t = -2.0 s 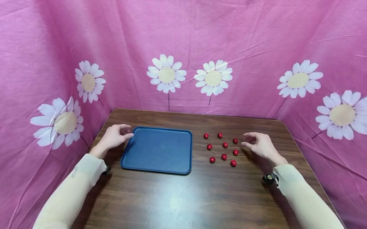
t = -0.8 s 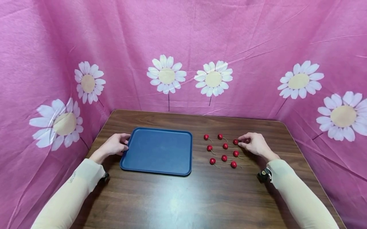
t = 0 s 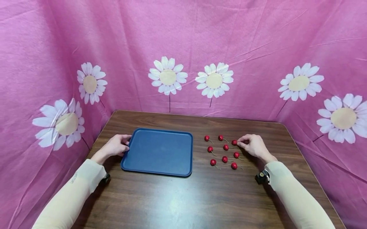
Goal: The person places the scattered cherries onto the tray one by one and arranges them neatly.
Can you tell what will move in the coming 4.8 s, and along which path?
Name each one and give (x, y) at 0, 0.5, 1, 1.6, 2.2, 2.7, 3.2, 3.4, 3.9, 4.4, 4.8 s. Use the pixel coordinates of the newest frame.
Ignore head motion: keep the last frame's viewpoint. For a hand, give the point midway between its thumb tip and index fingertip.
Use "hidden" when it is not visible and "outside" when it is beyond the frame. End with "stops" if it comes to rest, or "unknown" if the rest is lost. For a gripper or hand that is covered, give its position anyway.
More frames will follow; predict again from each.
red cherry: (234, 142) (231, 137) (215, 132) (191, 128) (165, 128) (148, 137) (144, 138) stops
right hand: (242, 144) (239, 139) (223, 134) (198, 129) (171, 129) (152, 138) (148, 139) stops

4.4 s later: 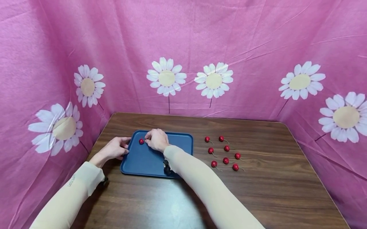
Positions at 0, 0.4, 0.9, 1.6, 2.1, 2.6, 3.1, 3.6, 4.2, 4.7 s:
right hand: (146, 141) (147, 139) (155, 141) (189, 138) (220, 139) (240, 144) (247, 158) (247, 162) (246, 160) (241, 155)

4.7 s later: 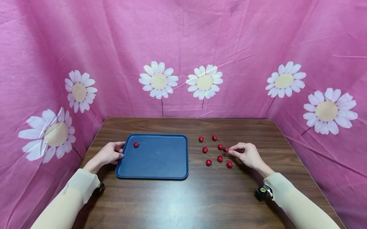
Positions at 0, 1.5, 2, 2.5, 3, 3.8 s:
red cherry: (226, 150) (186, 136) (169, 138) (156, 138) (148, 141) (149, 143)
right hand: (234, 153) (192, 138) (175, 140) (161, 139) (153, 142) (154, 145)

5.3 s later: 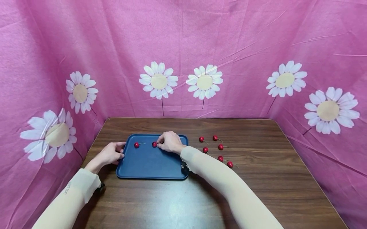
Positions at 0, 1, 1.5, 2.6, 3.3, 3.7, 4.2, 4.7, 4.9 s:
red cherry: (230, 164) (230, 164) (230, 164) (230, 164) (230, 164) (229, 162) (219, 155) (201, 143) (193, 140)
right hand: (159, 145) (184, 142) (212, 142) (240, 164) (239, 167) (240, 164) (228, 159) (210, 147) (202, 144)

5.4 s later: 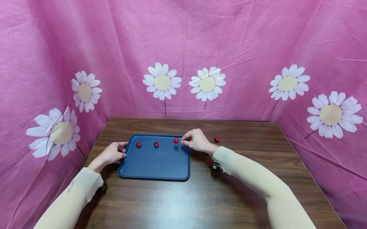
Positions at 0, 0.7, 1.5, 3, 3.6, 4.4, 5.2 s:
right hand: (184, 143) (181, 145) (182, 147) (193, 142) (229, 144) (233, 143) (225, 142)

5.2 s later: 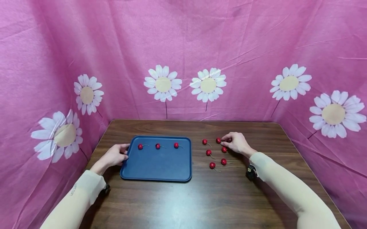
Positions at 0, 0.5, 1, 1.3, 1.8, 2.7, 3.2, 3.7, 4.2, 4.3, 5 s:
red cherry: (218, 141) (218, 141) (217, 135) (208, 132) (186, 135) (148, 152) (140, 156) stops
right hand: (226, 143) (226, 143) (224, 138) (216, 135) (193, 138) (154, 154) (146, 159) (144, 159) stops

